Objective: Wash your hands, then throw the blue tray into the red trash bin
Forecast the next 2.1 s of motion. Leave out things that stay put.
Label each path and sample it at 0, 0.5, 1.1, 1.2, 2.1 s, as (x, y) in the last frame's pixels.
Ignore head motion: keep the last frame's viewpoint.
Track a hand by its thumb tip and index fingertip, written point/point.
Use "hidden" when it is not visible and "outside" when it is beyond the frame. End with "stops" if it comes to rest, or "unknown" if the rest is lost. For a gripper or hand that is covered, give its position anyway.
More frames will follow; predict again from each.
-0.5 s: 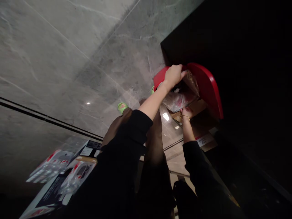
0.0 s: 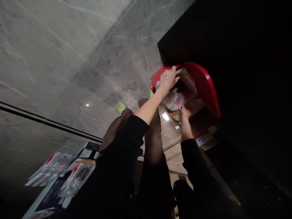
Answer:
translucent plastic bin liner: (180, 92) (177, 92) (175, 92) stops
red trash bin lid: (206, 85) (206, 85) (206, 85) (206, 85) (195, 84)
left hand: (176, 77)/(174, 70) (173, 78)/(172, 76) (171, 78)/(172, 75) (172, 78)/(172, 75) (148, 106)/(148, 94)
right hand: (177, 104)/(176, 105) (184, 97)/(187, 93) (181, 84)/(184, 78) (180, 84)/(184, 77) (195, 113)/(209, 104)

